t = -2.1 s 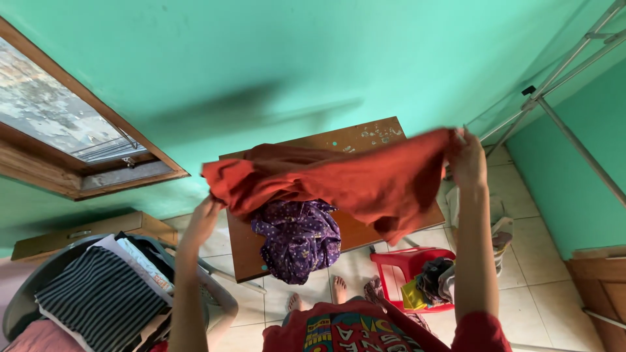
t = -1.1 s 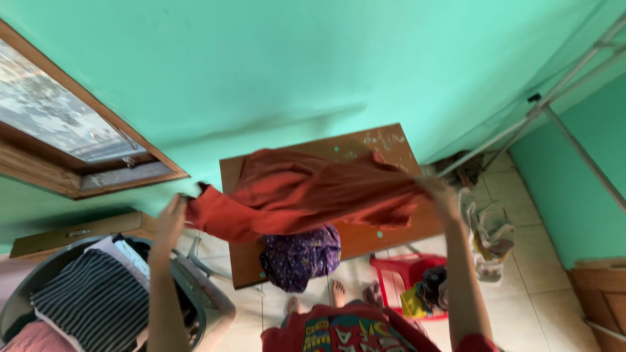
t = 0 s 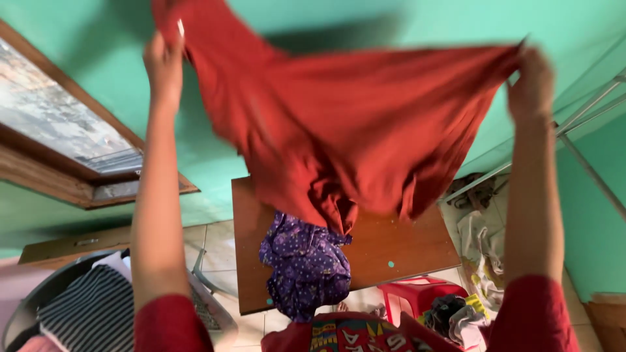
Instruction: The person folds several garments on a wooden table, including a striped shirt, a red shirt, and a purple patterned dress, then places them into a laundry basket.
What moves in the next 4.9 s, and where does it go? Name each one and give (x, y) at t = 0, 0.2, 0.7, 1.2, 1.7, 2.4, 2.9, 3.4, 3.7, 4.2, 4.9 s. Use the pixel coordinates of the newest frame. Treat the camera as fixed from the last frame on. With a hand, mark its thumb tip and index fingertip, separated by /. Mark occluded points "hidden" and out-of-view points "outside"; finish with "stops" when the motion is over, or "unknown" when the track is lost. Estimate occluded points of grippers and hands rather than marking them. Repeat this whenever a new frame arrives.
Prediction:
rust-red shirt: (337, 122) (329, 53) (337, 112) (325, 105) (332, 189) (337, 220) (331, 203) (328, 204) (328, 201) (322, 191) (318, 131)
left hand: (180, 31)/(169, 49) outside (160, 38)/(179, 39) (138, 19)/(145, 36) (191, 317)/(210, 309) (239, 327)/(242, 325) (223, 192)/(246, 192) (231, 252)/(231, 255) (230, 250)/(228, 252) (212, 210)/(214, 210) (188, 90)/(186, 105)
right hand: (521, 57)/(519, 63) outside/(588, 3) (554, 12)/(548, 14) (515, 25)/(511, 21) (544, 211)/(547, 213) (508, 259)/(507, 262) (461, 182)/(445, 183) (442, 233)/(452, 214) (433, 233)/(450, 222) (446, 202)/(446, 201) (486, 68)/(483, 64)

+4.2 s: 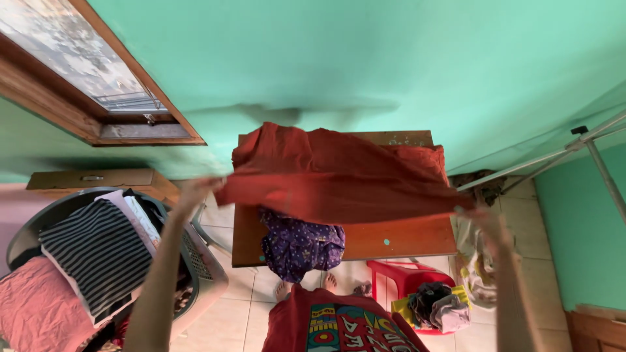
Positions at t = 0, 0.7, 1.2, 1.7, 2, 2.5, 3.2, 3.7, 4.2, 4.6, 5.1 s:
rust-red shirt: (335, 181) (343, 119) (355, 120) (343, 195) (346, 203) (346, 205) (344, 215) (353, 231) (357, 229) (327, 223) (302, 218)
left hand: (223, 183)/(224, 183) (217, 55)/(212, 71) (186, 118)/(188, 130) (240, 240)/(236, 236) (234, 242)/(237, 245) (242, 166)/(245, 161) (256, 144)/(255, 143) (257, 243)/(256, 237) (275, 207)/(263, 190) (267, 215)/(279, 199) (256, 226)/(268, 223)
right hand: (460, 212)/(459, 211) (532, 80)/(529, 75) (542, 129)/(552, 116) (463, 237)/(469, 220) (478, 249)/(484, 235) (450, 170)/(452, 162) (463, 181)/(461, 175) (475, 230)/(471, 228) (461, 223)/(473, 221) (383, 192)/(385, 180) (337, 220)/(348, 201)

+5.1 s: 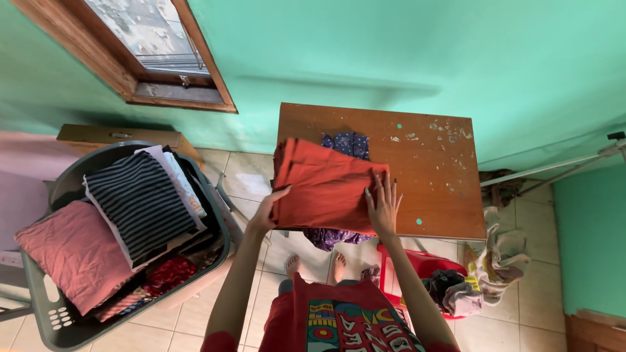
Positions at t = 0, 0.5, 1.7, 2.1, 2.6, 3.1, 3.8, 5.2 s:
rust-red shirt: (330, 189) (330, 200) (225, 291) (93, 278) (67, 286) stops
purple patterned garment: (346, 147) (346, 147) (346, 147) (346, 147) (346, 147) (346, 147) (332, 193) (345, 198)
left hand: (284, 190)/(296, 189) (289, 204)/(291, 195) (185, 296)/(199, 274) (69, 316)/(75, 294) (130, 314)/(116, 302) (275, 222)/(284, 213) (306, 221)/(306, 205) (343, 181)/(345, 181)
right hand: (366, 194)/(379, 177) (375, 193)/(383, 190) (247, 262)/(244, 247) (132, 263)/(136, 234) (191, 271)/(186, 273) (319, 218)/(313, 211) (322, 218)/(325, 203) (398, 181)/(404, 171)

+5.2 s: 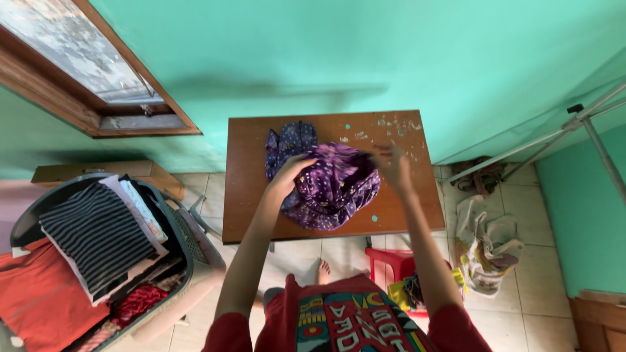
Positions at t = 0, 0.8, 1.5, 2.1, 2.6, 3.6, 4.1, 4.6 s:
purple patterned garment: (325, 181) (304, 172) (308, 174) (314, 173) (318, 174) (325, 183) (350, 177) (341, 179)
left hand: (320, 161)/(323, 162) (317, 183)/(302, 168) (277, 154)/(279, 168) (286, 170)/(278, 172) (310, 156)/(313, 155) (325, 159)/(325, 153) (272, 148)/(264, 161) (315, 174)/(307, 144)
right hand: (374, 156)/(379, 145) (320, 162)/(322, 166) (346, 167)/(340, 164) (334, 172)/(334, 164) (336, 194)/(338, 191) (323, 182)/(322, 179) (468, 153)/(472, 144) (410, 164)/(415, 156)

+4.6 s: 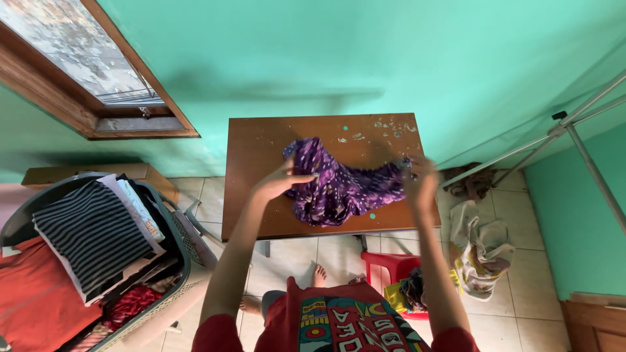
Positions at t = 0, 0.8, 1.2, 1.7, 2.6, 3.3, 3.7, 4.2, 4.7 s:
purple patterned garment: (337, 186) (339, 183) (333, 172) (343, 200) (348, 60) (339, 60) (336, 66) (331, 49) (360, 89)
left hand: (312, 181)/(304, 151) (365, 207)/(364, 187) (249, 167)/(248, 158) (329, 185)/(346, 168) (249, 36)/(256, 4) (259, 12)/(263, 4) (265, 29)/(264, 21) (271, 14)/(256, 5) (313, 30)/(304, 31)
right hand: (405, 170)/(410, 162) (335, 199)/(332, 197) (468, 163)/(458, 163) (352, 182)/(349, 147) (438, 27)/(454, 1) (432, 31)/(432, 25) (425, 31)/(423, 27) (438, 12)/(441, 4) (436, 23)/(437, 35)

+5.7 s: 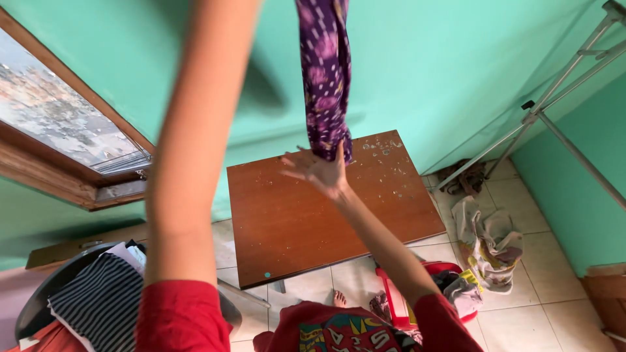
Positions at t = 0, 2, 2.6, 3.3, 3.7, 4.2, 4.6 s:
purple patterned garment: (327, 78) (269, 85) (284, 45) (305, 56) (305, 40) (359, 57) (363, 77)
left hand: outside (247, 78)/(243, 41) outside outside outside outside outside
right hand: (346, 140)/(302, 144) outside outside outside outside outside outside

